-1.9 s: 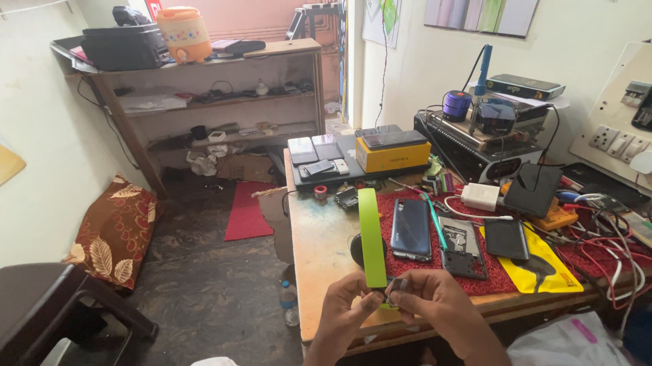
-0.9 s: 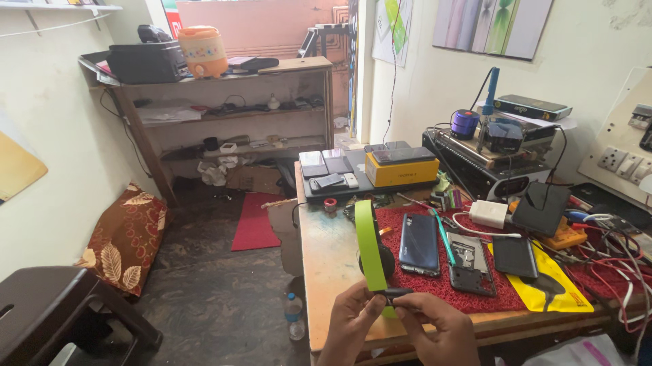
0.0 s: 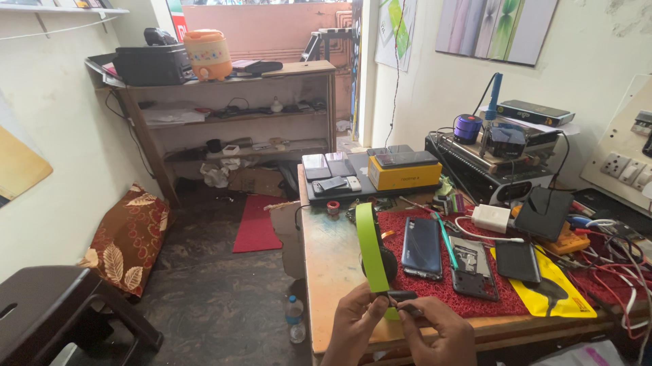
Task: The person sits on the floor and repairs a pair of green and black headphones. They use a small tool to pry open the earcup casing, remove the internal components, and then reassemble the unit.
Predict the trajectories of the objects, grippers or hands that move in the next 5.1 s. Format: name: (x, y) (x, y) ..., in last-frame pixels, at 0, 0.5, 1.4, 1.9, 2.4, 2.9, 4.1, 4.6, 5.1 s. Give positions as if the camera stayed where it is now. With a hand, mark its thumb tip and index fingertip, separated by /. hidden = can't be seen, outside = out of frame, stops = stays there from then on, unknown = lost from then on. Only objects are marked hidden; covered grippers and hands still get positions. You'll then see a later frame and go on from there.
green and black headphones: (373, 256) (373, 255) (385, 255) (378, 252) (373, 252) (337, 260) (373, 254) (376, 251) (396, 254)
thin dark hand tool: hidden hidden (412, 312) (409, 310) (407, 308) (498, 281) (421, 308) (420, 314) (418, 319)
left hand: (384, 300)/(391, 302) (382, 298)/(390, 300) (390, 302)/(391, 308) (382, 296)/(383, 306) (379, 295)/(387, 297) (320, 272)/(333, 270) (390, 302)/(395, 298) (391, 304)/(396, 304) (394, 307)/(395, 301)
right hand: (404, 314)/(401, 301) (403, 315)/(402, 302) (402, 318)/(399, 310) (396, 316)/(396, 309) (397, 314)/(394, 303) (493, 283)/(499, 271) (409, 313)/(408, 300) (409, 317)/(407, 306) (405, 319)/(404, 308)

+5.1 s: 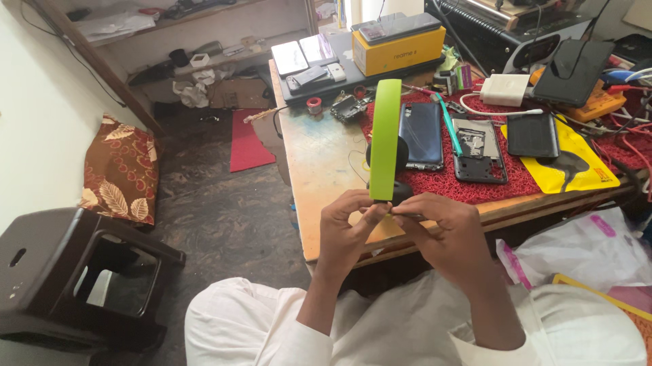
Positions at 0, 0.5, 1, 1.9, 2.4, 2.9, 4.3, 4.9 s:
green and black headphones: (385, 148) (375, 141) (366, 142) (354, 159) (340, 162) stops
thin dark hand tool: (412, 216) (410, 216) (413, 206) (408, 202) hidden hidden hidden hidden
left hand: (386, 206)/(387, 201) (377, 199)/(379, 198) (373, 197)/(378, 198) (394, 215)/(389, 208) (384, 200)/(382, 199) stops

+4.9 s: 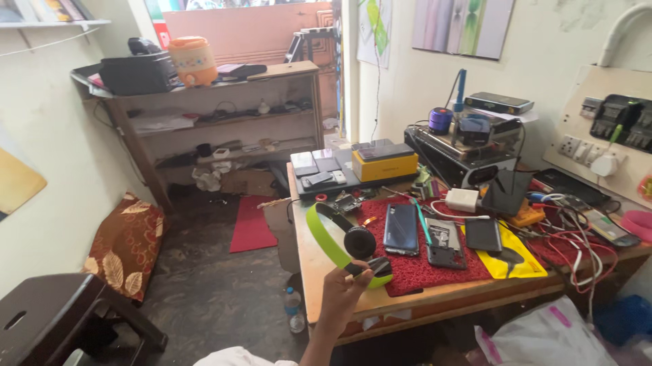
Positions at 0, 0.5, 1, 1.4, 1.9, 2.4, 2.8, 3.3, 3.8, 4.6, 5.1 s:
small black plastic piece: hidden hidden hidden hidden (374, 265) outside outside hidden hidden hidden hidden
left hand: (371, 273)/(371, 272) (382, 274)/(381, 273) (369, 274)/(369, 272) (369, 272)/(370, 271) (370, 273)/(371, 269) (373, 274)/(372, 269) (376, 278)/(374, 275) (363, 282)/(366, 271) (340, 279)/(346, 273) (335, 281)/(342, 272) (334, 283)/(342, 274)
right hand: outside (417, 363)/(415, 353) outside/(436, 364) outside/(427, 363) (377, 265)/(382, 247) (400, 298)/(397, 295) outside outside (377, 283)/(375, 272) (358, 286)/(359, 269) (355, 284)/(355, 274)

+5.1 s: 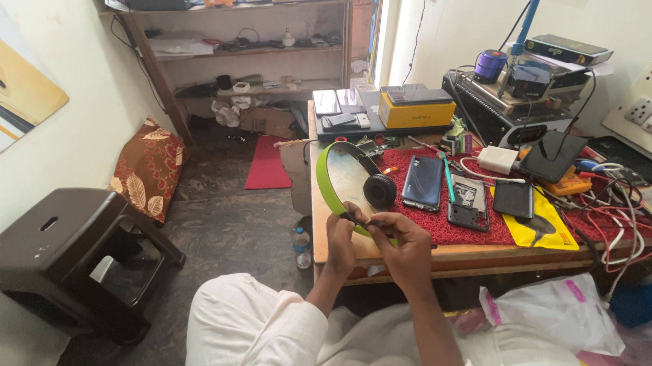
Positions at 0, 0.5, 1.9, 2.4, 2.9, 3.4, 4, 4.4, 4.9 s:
thin dark hand tool: (399, 234) (401, 235) (402, 234) (402, 233) (402, 231) (399, 228) (376, 204) (373, 206) (397, 231)
left hand: (350, 225)/(358, 217) (353, 224)/(360, 218) (356, 224)/(363, 217) (357, 224)/(362, 219) (361, 219)/(369, 213) (364, 214)/(372, 205) stops
right hand: (372, 228)/(373, 218) (370, 227)/(372, 217) (377, 227)/(379, 210) (375, 229)/(374, 215) (376, 223)/(372, 211) (375, 220)/(368, 206) (375, 213)/(366, 203) (372, 213)/(365, 201) (372, 223)/(369, 210)

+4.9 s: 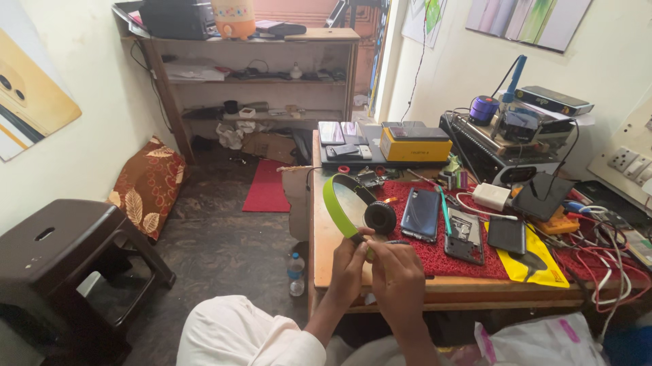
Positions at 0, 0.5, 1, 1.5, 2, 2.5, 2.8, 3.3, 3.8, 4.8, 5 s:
thin dark hand tool: (399, 262) (393, 252) (394, 254) (434, 260) (413, 262) (411, 264) (411, 264) (408, 264) (408, 264) (402, 263) (402, 264)
right hand: (375, 253)/(372, 240) (381, 252)/(383, 237) (384, 253)/(384, 240) (417, 259)/(416, 249) (400, 261)/(397, 252) (397, 262)/(395, 252) (398, 262)/(396, 253) (395, 259)/(393, 251) (394, 259)/(392, 251) (388, 259)/(390, 249) (386, 259)/(388, 248)

